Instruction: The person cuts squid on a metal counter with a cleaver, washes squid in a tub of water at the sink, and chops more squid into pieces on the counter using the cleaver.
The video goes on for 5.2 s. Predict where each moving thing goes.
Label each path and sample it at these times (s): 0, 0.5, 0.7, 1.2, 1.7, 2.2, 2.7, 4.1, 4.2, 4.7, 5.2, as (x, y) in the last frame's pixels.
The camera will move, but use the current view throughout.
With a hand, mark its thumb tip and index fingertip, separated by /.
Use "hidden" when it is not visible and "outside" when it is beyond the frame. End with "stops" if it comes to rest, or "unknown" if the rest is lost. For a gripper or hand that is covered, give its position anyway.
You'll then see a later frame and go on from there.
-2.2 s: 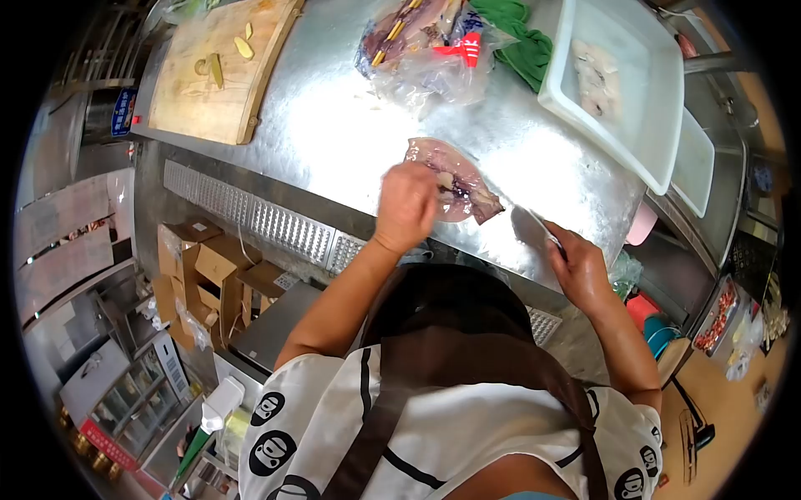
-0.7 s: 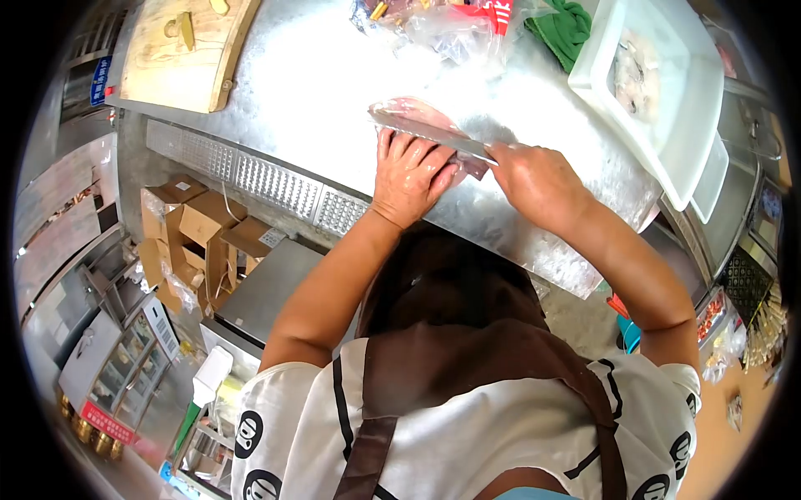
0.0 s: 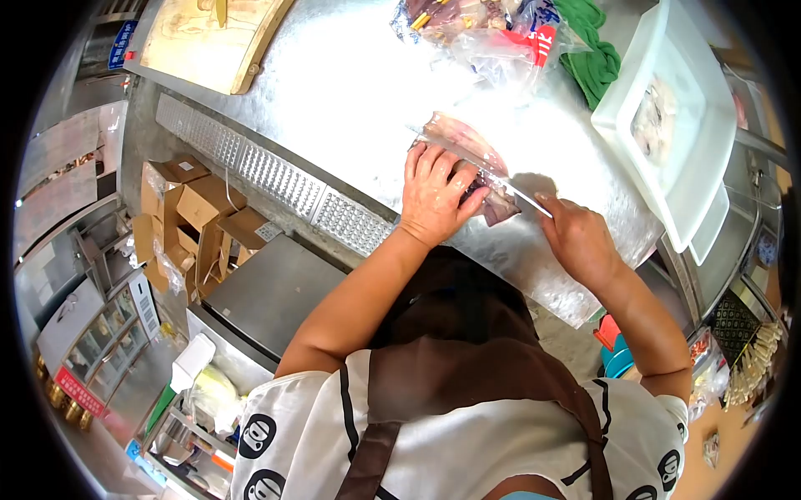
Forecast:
steel cleaver with wooden handle: (486, 172) (482, 164) (477, 162) (487, 169) (495, 198) (479, 188) (468, 174) (489, 179) (489, 183) (478, 176) (458, 135)
flat split-open squid: (466, 172) (470, 178) (470, 182) (475, 185) (462, 186) (461, 181) (457, 175) (471, 185) (472, 187) (469, 181) (466, 191)
left hand: (483, 192)/(474, 168) (484, 198)/(479, 172) (482, 200)/(478, 173) (481, 200)/(479, 174) (449, 199)/(450, 185) (467, 205)/(463, 184) (468, 208)/(466, 188) (468, 211)/(470, 188) stops
right hand: (543, 220)/(541, 198) (533, 212)/(536, 207) (522, 206)/(524, 199) (529, 222)/(531, 215) (530, 243)/(531, 222) (518, 237)/(523, 225) (501, 218)/(504, 220) (524, 231)/(530, 227) (524, 232)/(531, 228) (520, 222)/(525, 214) (491, 170)/(499, 165)

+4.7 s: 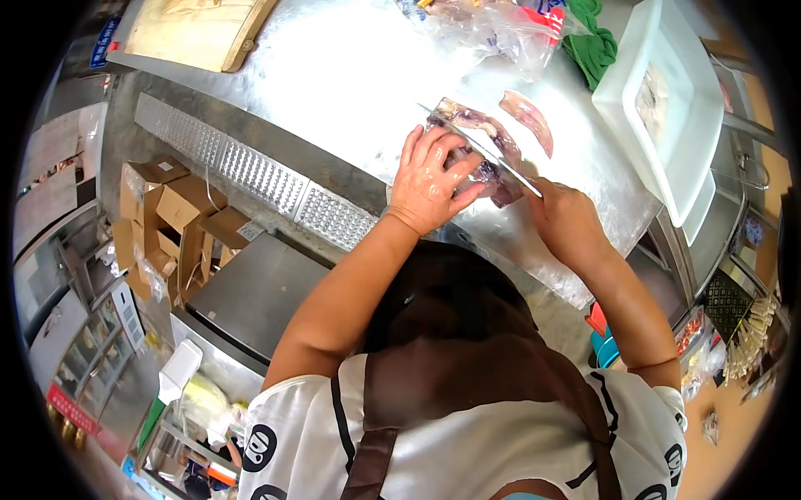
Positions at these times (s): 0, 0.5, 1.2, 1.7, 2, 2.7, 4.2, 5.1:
steel cleaver with wooden handle: (486, 151) (465, 110) (522, 174) (574, 181) (506, 187) (451, 159) (611, 202) (604, 240)
flat split-open squid: (476, 157) (473, 167) (474, 163) (472, 169) (471, 168) (444, 148) (527, 180) (536, 187)
left hand: (478, 187)/(479, 161) (477, 191)/(480, 163) (494, 208)/(506, 193) (484, 216)/(497, 197) (458, 193)/(465, 182) (453, 177)/(450, 171) (477, 188)/(509, 170) (553, 140)/(594, 143)
right hand: (531, 196)/(534, 188) (499, 144)/(506, 141) (555, 227)/(554, 216) (591, 253)/(594, 250) (544, 232)/(546, 221) (492, 191)/(494, 187) (591, 266)/(582, 271) (581, 295)/(573, 293)

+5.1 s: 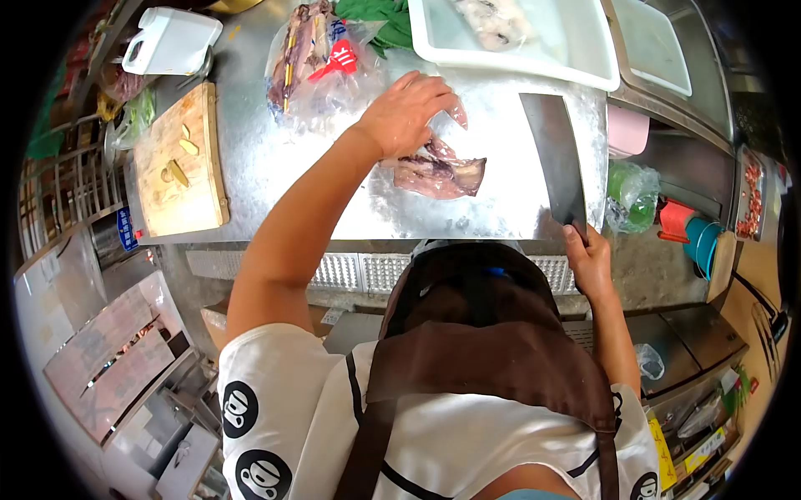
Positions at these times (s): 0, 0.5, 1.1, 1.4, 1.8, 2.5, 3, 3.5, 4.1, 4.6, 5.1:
steel cleaver with wooden handle: (557, 161) (547, 151) (538, 144) (523, 157) (522, 163) (487, 154) (485, 147) (480, 148) (481, 144) (479, 142) (446, 155)
flat split-open squid: (436, 172) (442, 166) (368, 152) (386, 157) (420, 138) (401, 149) (406, 152) (408, 156) (413, 151) (412, 153) (413, 160)
left hand: (424, 127)/(456, 98) (419, 173)/(422, 140) (375, 146)/(339, 160) (374, 175)/(390, 145) (433, 153)/(417, 120) (400, 170)/(389, 149) (421, 163)/(417, 152) (401, 147)/(394, 132) (413, 148)/(406, 135) (417, 166)/(403, 149) (412, 181)/(404, 162)
right hand: (567, 229)/(564, 230) (564, 219)/(563, 219) (558, 215)/(557, 215) (551, 229)/(548, 226) (547, 234)/(547, 230) (515, 217)/(518, 206) (513, 214)/(517, 204) (513, 208)/(515, 203) (514, 206)/(518, 199) (512, 206)/(517, 199) (491, 205)/(496, 199)

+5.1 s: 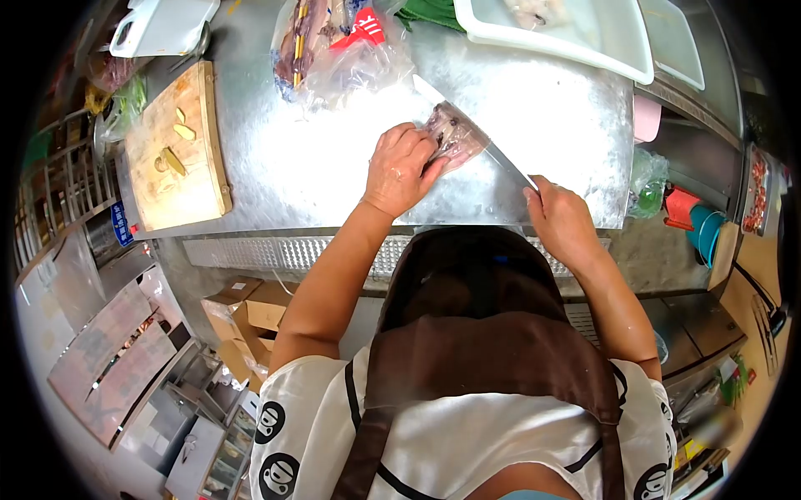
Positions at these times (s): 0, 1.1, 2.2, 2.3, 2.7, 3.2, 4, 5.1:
steel cleaver with wooden handle: (482, 137) (472, 156) (446, 125) (430, 114) (475, 108) (466, 167) (460, 164) (442, 116)
flat split-open squid: (444, 141) (437, 139) (427, 140) (424, 135) (409, 153) (422, 147) stops
left hand: (442, 164)/(434, 143) (451, 155)/(447, 144) (452, 151)/(447, 142) (448, 148)/(446, 139) (455, 149)/(447, 139) (445, 172)/(435, 162) (437, 160)/(430, 154) (443, 152)/(435, 143)
right hand: (530, 192)/(533, 186) (519, 208)/(524, 202) (493, 181)/(504, 185) (483, 172)/(496, 176) (522, 169)/(528, 171) (510, 209)/(517, 204) (500, 207)/(508, 206) (491, 171)/(499, 169)

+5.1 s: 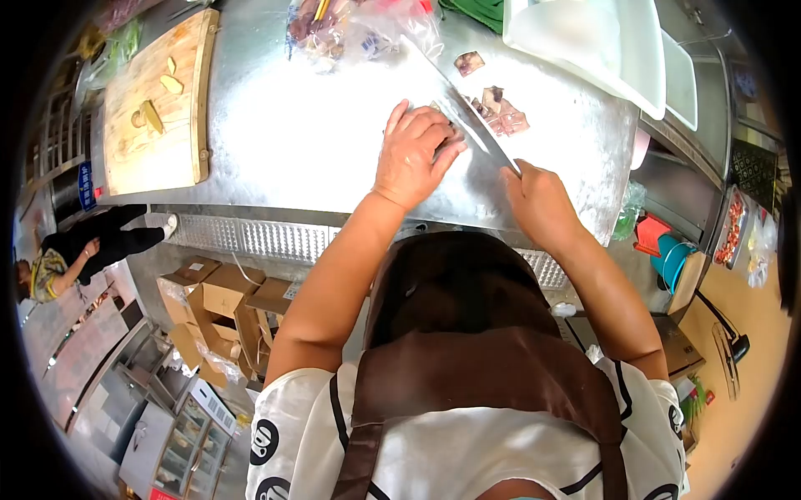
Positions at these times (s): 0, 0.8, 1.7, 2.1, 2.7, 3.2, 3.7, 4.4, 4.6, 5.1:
steel cleaver with wooden handle: (466, 110) (457, 160) (458, 145) (451, 102) (436, 161) (423, 149) (412, 132) (402, 120) (420, 138) (449, 108)
flat split-open squid: (438, 131) (430, 132) (439, 125) (408, 144) (416, 140) (421, 145) (415, 147) (407, 135) (402, 130) (390, 125)
left hand: (460, 146)/(453, 136) (426, 150)/(425, 142) (424, 146)/(426, 141) (392, 169)/(392, 151) (417, 168)/(409, 155) (418, 169)/(415, 157) (418, 175)/(417, 166) (414, 157)/(410, 150) (400, 154)/(397, 147) (386, 172)/(388, 155)
right hand: (507, 174)/(512, 174) (494, 208)/(502, 211) (485, 187)/(494, 196) (493, 168)/(496, 162) (479, 204)/(486, 198) (465, 194)/(475, 200) (445, 175)/(454, 185) (431, 168)/(455, 172) (443, 176)/(470, 179) (489, 169)/(501, 170)

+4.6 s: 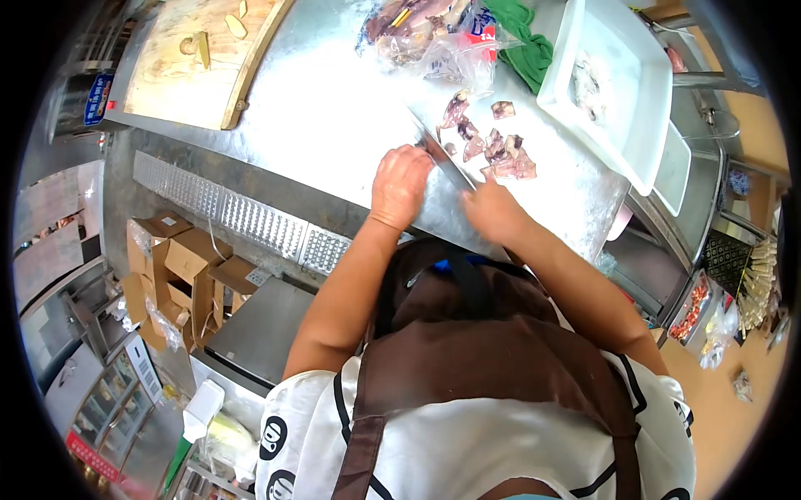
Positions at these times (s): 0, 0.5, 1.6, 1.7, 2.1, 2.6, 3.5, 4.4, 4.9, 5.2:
steel cleaver with wooden handle: (444, 159) (476, 142) (405, 159) (423, 164) (481, 186) (561, 205) (555, 202) stops
flat split-open squid: (432, 147) (425, 139) (415, 147) (491, 140) stops
whole pink squid: (397, 21) (397, 21) (397, 21) (397, 21) (397, 21) (397, 21) outside (426, 24) (446, 57) (444, 54)
left hand: (425, 167)/(426, 159) (410, 178)/(419, 164) (408, 176)/(412, 167) (400, 168)/(405, 159) (454, 171)/(446, 117) (449, 143)/(459, 122) (404, 8)/(401, 16) (390, 52)/(403, 58) (407, 60)/(424, 69) (411, 61)/(422, 74)
right hand: (458, 195)/(477, 205) (496, 201)/(504, 205) (449, 189)/(450, 192) (465, 199)/(466, 200) (501, 243)/(509, 220) (544, 262)/(571, 251) (432, 82)/(455, 54) (471, 5)/(468, 4) (502, 25)/(493, 18) (513, 24)/(501, 17)

